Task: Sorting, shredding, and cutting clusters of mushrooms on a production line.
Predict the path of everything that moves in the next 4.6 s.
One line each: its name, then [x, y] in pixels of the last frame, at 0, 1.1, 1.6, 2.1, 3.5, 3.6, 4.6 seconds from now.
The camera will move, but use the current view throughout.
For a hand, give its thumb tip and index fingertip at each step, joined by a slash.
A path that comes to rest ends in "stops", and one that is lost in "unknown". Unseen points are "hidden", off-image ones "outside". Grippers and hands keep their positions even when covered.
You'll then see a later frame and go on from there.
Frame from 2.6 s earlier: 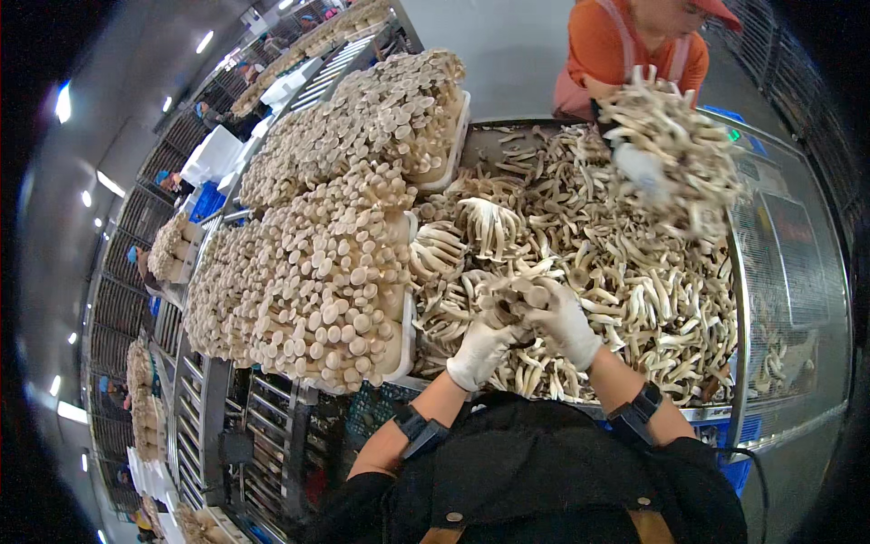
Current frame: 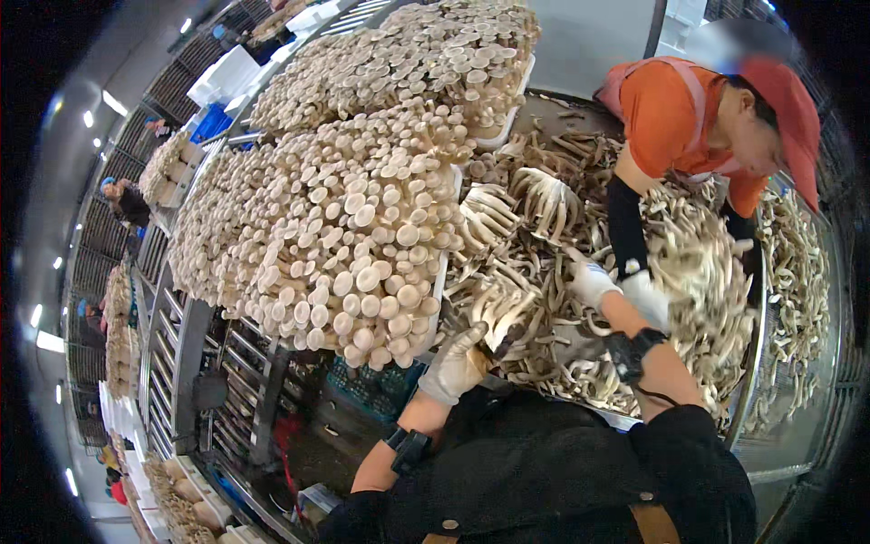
long-stemmed mushroom clump: hidden [489, 286] [489, 286] [489, 286] [489, 286] [493, 289] [574, 299]
dark-based mushroom clump: [500, 313] [563, 340] [549, 330] [580, 330] hidden hidden hidden
left hand: [481, 324]/[501, 306] [558, 365]/[568, 324] [543, 323]/[548, 315] [578, 350]/[586, 338] [481, 327]/[463, 294] [487, 331]/[466, 291] [582, 338]/[585, 319]
right hand: [571, 281]/[565, 269] [573, 361]/[570, 346] [587, 340]/[592, 321] [599, 344]/[596, 325] [556, 308]/[550, 274] [521, 307]/[520, 276] [585, 318]/[590, 301]

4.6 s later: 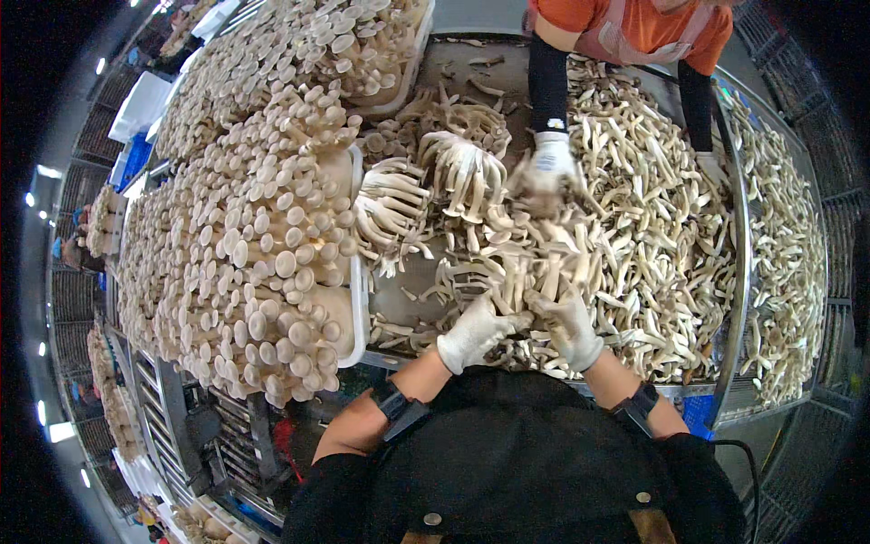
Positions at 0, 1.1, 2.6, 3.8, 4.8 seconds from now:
fan-shaped mushroom cluster: [462, 173] [462, 173] [510, 257] [497, 290] [525, 287]
long-stemmed mushroom clump: [514, 279] [456, 277] hidden hidden hidden
left hand: [533, 318]/[534, 294] [465, 283]/[471, 280] [505, 296]/[499, 253] [496, 312]/[497, 283] [508, 329]/[516, 303]
right hand: [534, 292]/[541, 268] [573, 305]/[583, 275] [510, 313]/[517, 266] [522, 316]/[523, 294] [529, 317]/[530, 285]

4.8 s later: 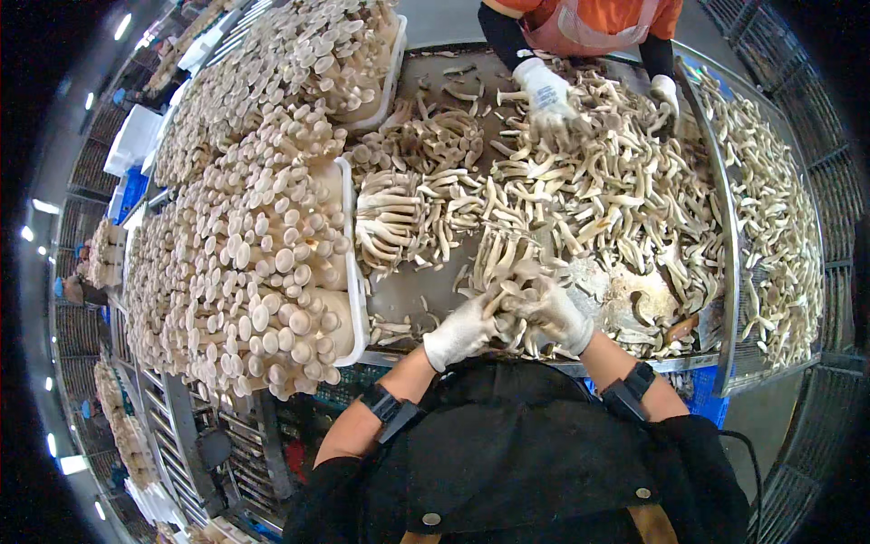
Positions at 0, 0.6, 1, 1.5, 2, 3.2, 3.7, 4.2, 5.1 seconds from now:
fan-shaped mushroom cluster: [506, 267] [495, 261] [486, 251] [436, 267] [488, 280] [519, 290] [499, 264] [447, 254] hidden
left hand: [497, 312]/[503, 287] [470, 250]/[474, 241] [490, 276]/[479, 247] [452, 275]/[457, 265] [483, 313]/[486, 276] [511, 297]/[515, 292] [497, 282]/[499, 268] [464, 274]/[470, 250] [438, 280]/[419, 247]
right hand: [515, 298]/[514, 269] [517, 273]/[526, 256] [501, 290]/[509, 258] [551, 297]/[534, 282] [506, 298]/[503, 279] [522, 285]/[515, 280] [527, 265]/[518, 261] [554, 257]/[546, 243] [507, 300]/[486, 273]

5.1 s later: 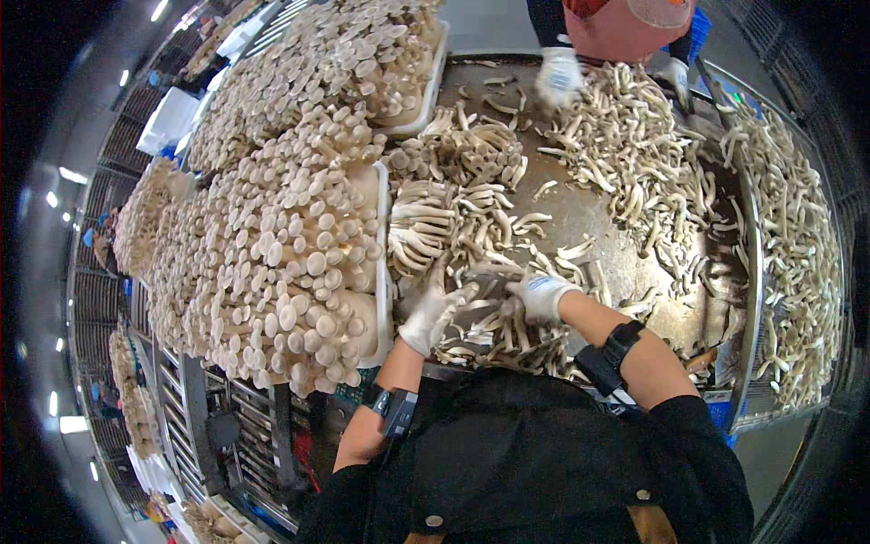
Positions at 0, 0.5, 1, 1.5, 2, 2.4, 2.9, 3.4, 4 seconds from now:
small brown-capped mushroom cluster: [478, 283] [519, 286] [516, 287] [479, 285] [468, 284] hidden hidden hidden hidden
small long-stemmed mushroom bunch: hidden [478, 261] [478, 261] [478, 261] [478, 261] [478, 261] [494, 258] [486, 270] [468, 295]
left hand: [465, 293]/[449, 257] [528, 318]/[514, 276] [502, 309]/[510, 284] [498, 317]/[499, 281] [508, 320]/[520, 304] [496, 304]/[466, 269] [512, 305]/[505, 259] [489, 289]/[484, 256] [484, 304]/[486, 296]
right hand: [531, 317]/[513, 289] [537, 294]/[537, 271] [527, 315]/[525, 290] [524, 311]/[524, 290] [527, 321]/[520, 294] [544, 318]/[542, 276] [514, 292]/[524, 271] [525, 307]/[522, 281] [540, 318]/[550, 296]

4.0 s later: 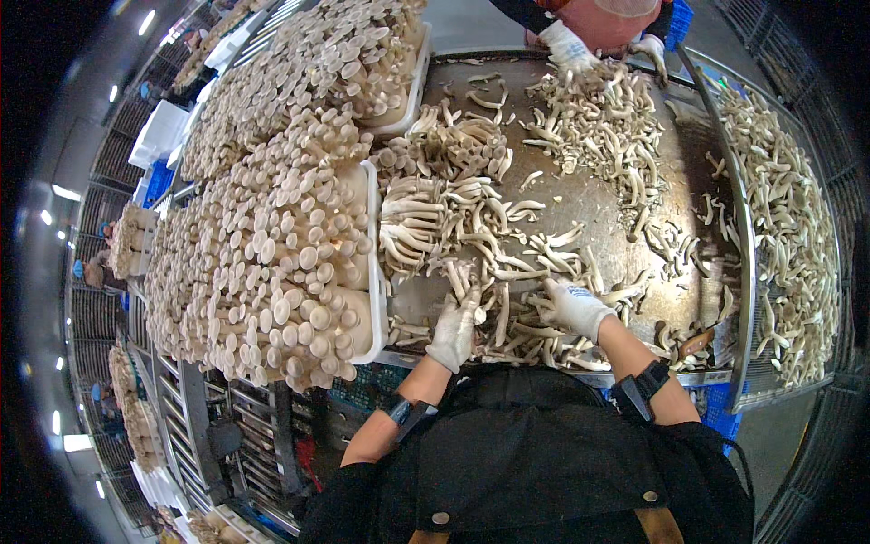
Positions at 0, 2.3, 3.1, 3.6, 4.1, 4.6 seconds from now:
large pale-stemmed mushroom cluster: [413, 222] [413, 222] [413, 222] [413, 222] [415, 224] [500, 292]
small long-stemmed mushroom bunch: [461, 282] [479, 293] [491, 288] [488, 281] hidden hidden
left hand: [479, 295]/[481, 287] [481, 302]/[483, 284] [497, 319]/[493, 277] [498, 321]/[478, 261] [419, 210]/[393, 190] [479, 322]/[442, 268]
right hand: [535, 306]/[544, 284] [527, 300]/[521, 275] [509, 305]/[508, 290] [495, 313]/[495, 300] [479, 342]/[467, 324] [592, 324]/[583, 302]

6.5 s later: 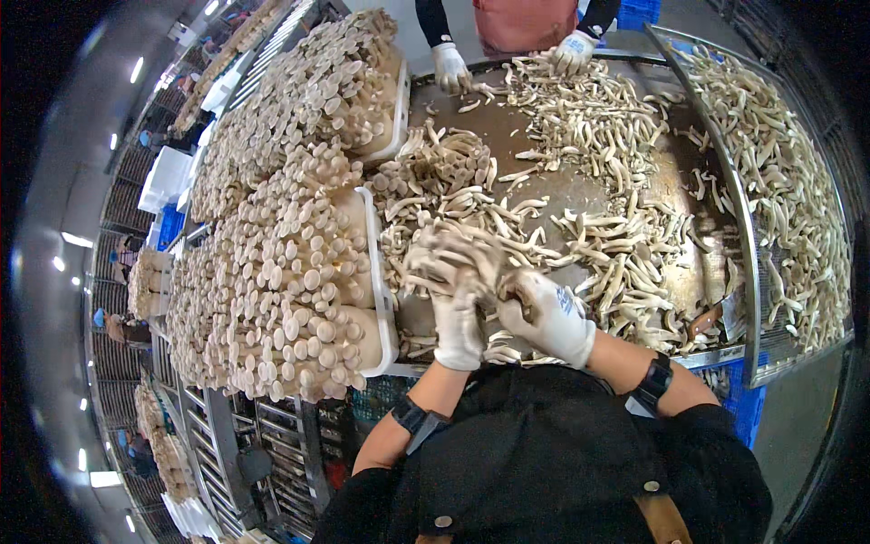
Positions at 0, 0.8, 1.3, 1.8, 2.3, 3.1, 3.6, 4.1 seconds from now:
right hand: [500, 312]/[512, 294] [503, 279]/[510, 271] [496, 287]/[500, 253] [490, 281]/[497, 251] [495, 288]/[497, 271] [477, 286]/[483, 266] [492, 306]/[485, 281] [469, 294]/[473, 268]

